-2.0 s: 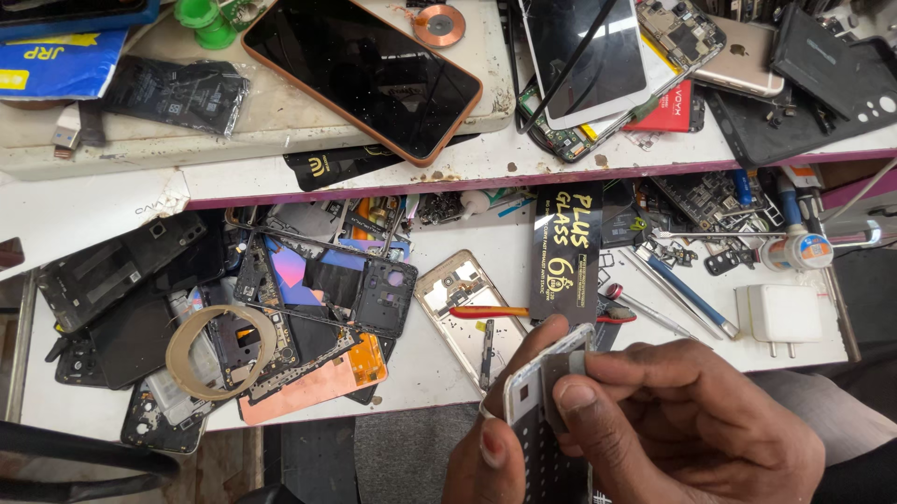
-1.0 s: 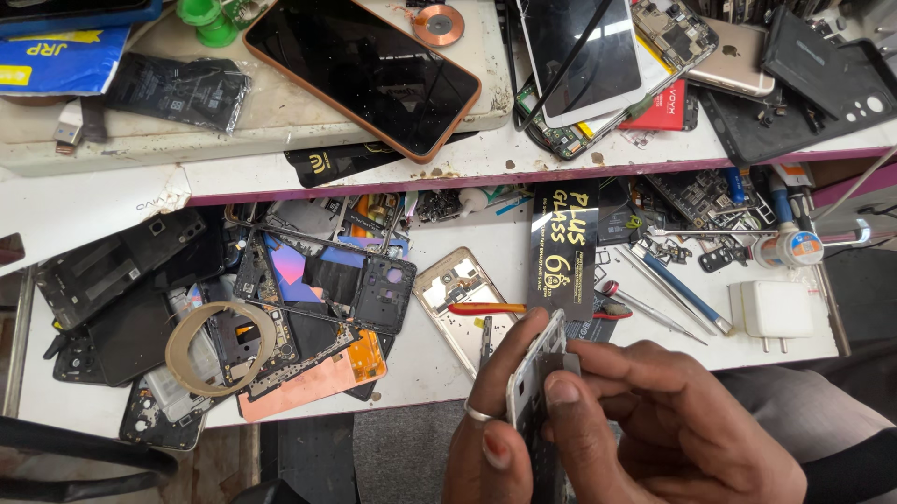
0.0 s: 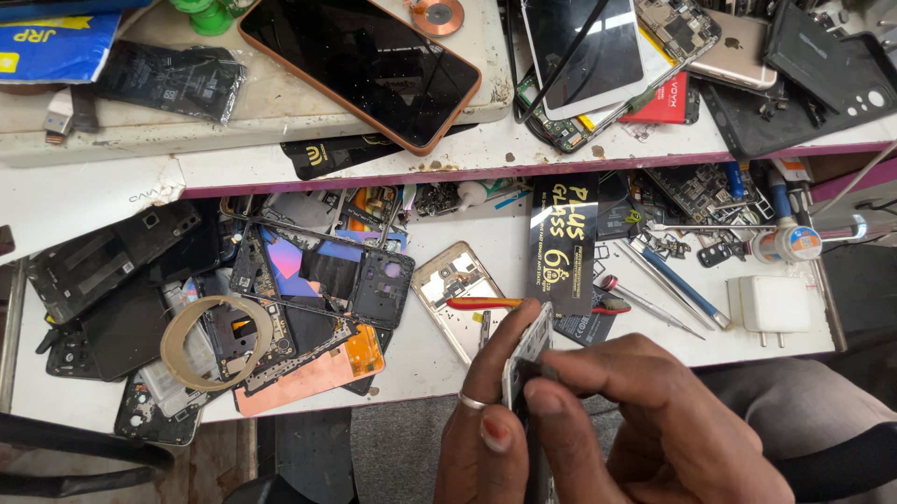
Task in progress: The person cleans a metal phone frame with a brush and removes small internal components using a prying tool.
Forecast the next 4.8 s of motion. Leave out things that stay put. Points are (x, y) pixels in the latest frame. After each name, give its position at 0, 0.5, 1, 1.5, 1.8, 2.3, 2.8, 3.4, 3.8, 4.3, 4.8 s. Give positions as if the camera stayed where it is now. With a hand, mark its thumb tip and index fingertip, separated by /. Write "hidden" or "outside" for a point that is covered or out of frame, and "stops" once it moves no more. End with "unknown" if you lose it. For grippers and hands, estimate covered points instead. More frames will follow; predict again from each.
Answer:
silver phone frame with perforated black sheet: (531, 417) (542, 444) (547, 448) (553, 449) (555, 451) (552, 451) (538, 442) (512, 418) (519, 407) (504, 401) (496, 395)
small flat metal prying blade: (531, 378) (545, 363) (543, 366) (548, 364) (550, 365) (546, 358) (520, 389) (475, 440) (488, 398) (475, 441) (464, 410)
left hand: (482, 414)/(528, 318) (484, 408)/(546, 321) (485, 390)/(563, 320) (466, 390)/(555, 334) (460, 398)/(547, 339) (468, 385)/(554, 331) (462, 340)/(557, 306) (446, 320)/(545, 298) (452, 334)/(534, 300) (430, 313)/(520, 268) (421, 304)/(506, 268)
right hand: (539, 371)/(562, 346) (559, 368)/(573, 324) (563, 366)/(569, 328) (565, 359)/(571, 323) (570, 353)/(575, 318) (562, 354)/(569, 319) (539, 383)/(549, 365) (494, 423)/(493, 406) (516, 392)/(516, 374) (486, 419)/(483, 397) (492, 419)/(485, 406)

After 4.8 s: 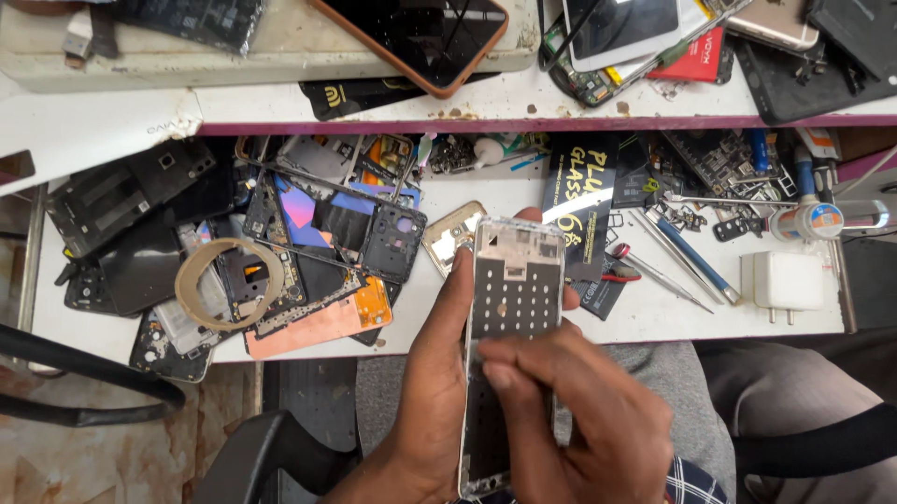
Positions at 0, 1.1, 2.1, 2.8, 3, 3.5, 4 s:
silver phone frame with perforated black sheet: (512, 350) (489, 324) (483, 320) (490, 329) (494, 328) (497, 330) (486, 326)
small flat metal prying blade: (479, 361) (457, 376) hidden (441, 425) (486, 375) (462, 401) (450, 405)
left hand: (443, 253)/(530, 226) (417, 235)/(508, 242) (416, 236)/(504, 248) (424, 235)/(507, 254) (427, 239)/(515, 265) (428, 237)/(519, 264) (417, 238)/(507, 256)
right hand: (506, 372)/(501, 358) (478, 394)/(472, 380) (463, 399)/(456, 388) (458, 423)/(444, 405) (511, 369)/(494, 353) (479, 400)/(470, 378) (466, 400)/(459, 383)

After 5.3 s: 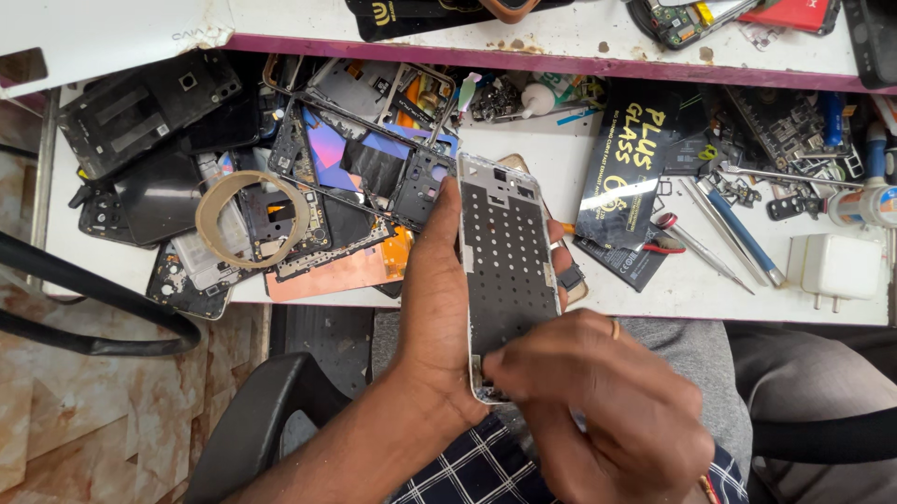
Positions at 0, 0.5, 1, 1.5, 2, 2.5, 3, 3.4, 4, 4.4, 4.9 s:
silver phone frame with perforated black sheet: (509, 277) (508, 275) (505, 276) (512, 279) (532, 291) (539, 288) (527, 269) (589, 314) (605, 354) (601, 250) (563, 257)
small flat metal prying blade: (486, 375) (490, 352) (487, 353) hidden hidden hidden hidden hidden hidden hidden hidden
left hand: (438, 180)/(532, 199) (438, 183)/(526, 206) (434, 183)/(520, 208) (450, 185)/(534, 216) (474, 180)/(581, 229) (469, 179)/(575, 211) (454, 166)/(561, 197) (499, 182)/(637, 205) (597, 223)/(686, 289) (454, 138)/(569, 176) (375, 143)/(528, 133)
right hand: (507, 363)/(506, 351) (501, 351)/(499, 325) (511, 347)/(502, 333) (514, 386)/(494, 372) (600, 335)/(586, 280) (505, 406)/(517, 362) (554, 426)/(565, 427) (822, 261)/(809, 268) (693, 251)/(668, 216) (745, 249)/(715, 239) (648, 335)/(614, 288)

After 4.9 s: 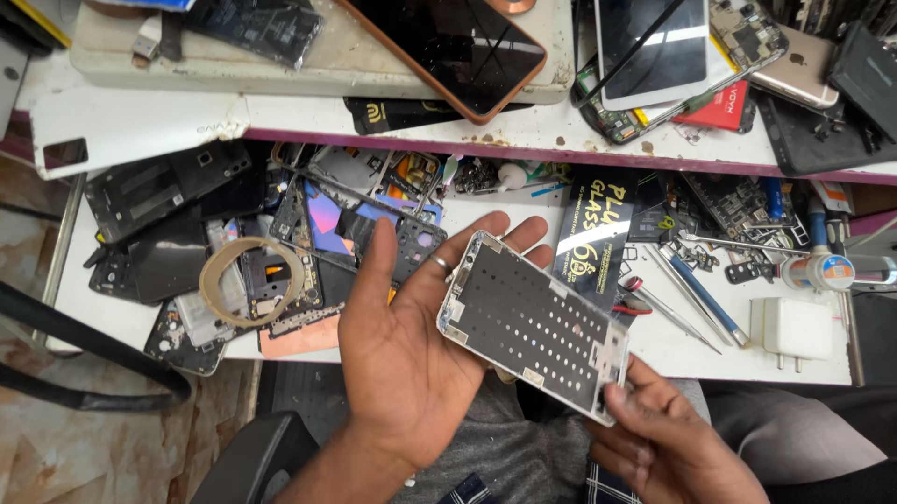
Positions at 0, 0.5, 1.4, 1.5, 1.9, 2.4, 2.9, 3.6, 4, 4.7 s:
silver phone frame with perforated black sheet: (534, 326) (510, 391) (520, 421) (517, 418) (512, 413) (504, 419) (514, 424) (521, 440) (521, 440) (514, 444)
small flat metal prying blade: hidden hidden (577, 365) (574, 369) (573, 370) (563, 377) (575, 371) (587, 370) (586, 364) (548, 385)
left hand: (369, 232)/(500, 223) (377, 272)/(517, 285) (409, 316)/(523, 323) (406, 309)/(522, 322) (401, 314)/(516, 320) (408, 324)/(510, 332) (411, 314)/(523, 330) (417, 321)/(543, 348) (419, 318)/(548, 345) (418, 340)/(551, 365)
right hand: (615, 399)/(584, 352) (593, 437)/(587, 402) (581, 384)/(594, 351) (580, 386)/(590, 353) (580, 383)/(590, 353) (551, 370)/(562, 352) (566, 374)/(584, 352) (578, 371)/(598, 345) (580, 362)/(601, 334) (534, 379)/(555, 358)

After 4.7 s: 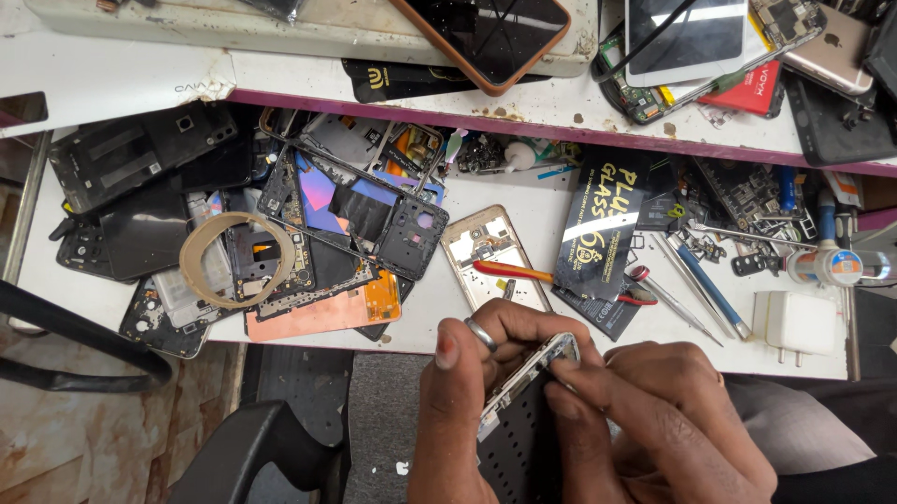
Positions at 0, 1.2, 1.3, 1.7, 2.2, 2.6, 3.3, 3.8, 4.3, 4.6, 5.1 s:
silver phone frame with perforated black sheet: (527, 440) (527, 442) (529, 438) (526, 439) (530, 440) (536, 438) (544, 439) (543, 437) (533, 432) (538, 432) (544, 432)
small flat metal prying blade: (563, 378) (578, 380) (602, 378) (576, 369) (574, 363) (579, 367) (592, 348) (591, 349) (566, 368) (573, 360) (583, 351)
left hand: (428, 328)/(565, 356) (421, 324)/(574, 342) (414, 322)/(573, 342) (441, 348)/(573, 344) (448, 345)/(570, 340) (449, 339)/(576, 342) (456, 351)/(574, 345) (458, 336)/(572, 340) (451, 342)/(567, 336) (463, 343)/(569, 335) (475, 345)/(570, 335)
right hand: (548, 371)/(573, 350) (573, 370)/(590, 358) (593, 370)/(611, 358) (568, 367)/(590, 365) (572, 370)/(592, 367) (575, 361)/(595, 356) (584, 361)/(603, 353) (585, 356)/(601, 355) (565, 371)/(588, 371) (571, 360)/(592, 360) (576, 361)/(591, 352)

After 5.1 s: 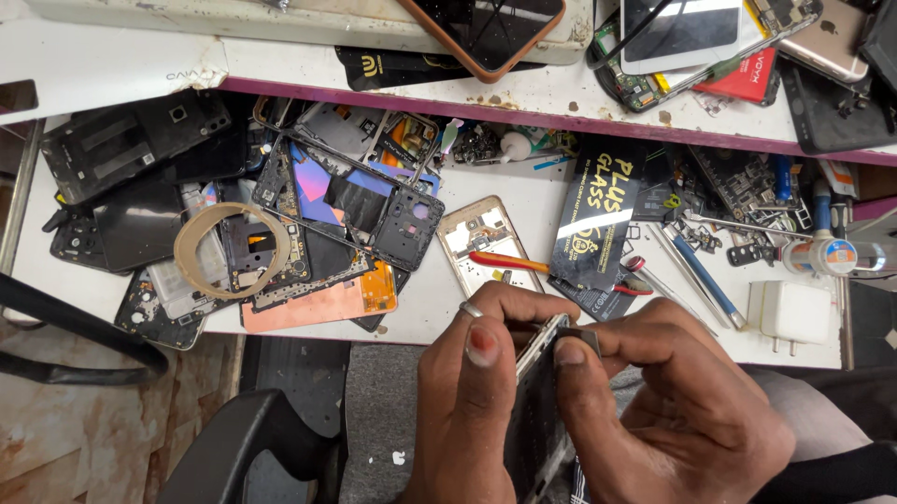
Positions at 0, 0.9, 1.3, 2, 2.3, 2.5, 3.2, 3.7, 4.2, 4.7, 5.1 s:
silver phone frame with perforated black sheet: (540, 417) (538, 415) (532, 415) (538, 432) (545, 447) (549, 448) (545, 431) (535, 417) stops
small flat metal prying blade: (580, 339) (577, 336) (608, 315) (744, 341) (749, 340) (753, 340) (768, 338) (552, 357) (545, 360) (542, 356) (549, 352)
left hand: (469, 329)/(567, 322) (462, 322)/(562, 318) (449, 298)/(571, 311) (459, 260)/(580, 314) (476, 267)/(591, 333) (484, 271)/(587, 332) (466, 271)/(580, 327) (459, 287)/(560, 318) (476, 295)/(567, 322) (464, 296)/(561, 327) (472, 292)/(564, 331)
right hand: (573, 349)/(589, 340) (559, 348)/(577, 333) (608, 320)/(606, 319) (672, 315)/(675, 316) (646, 315)/(640, 283) (585, 337)/(581, 319) (764, 330)/(799, 312) (581, 362)/(577, 342) (569, 365)/(572, 348) (563, 359)/(566, 342) (568, 355)/(572, 335)

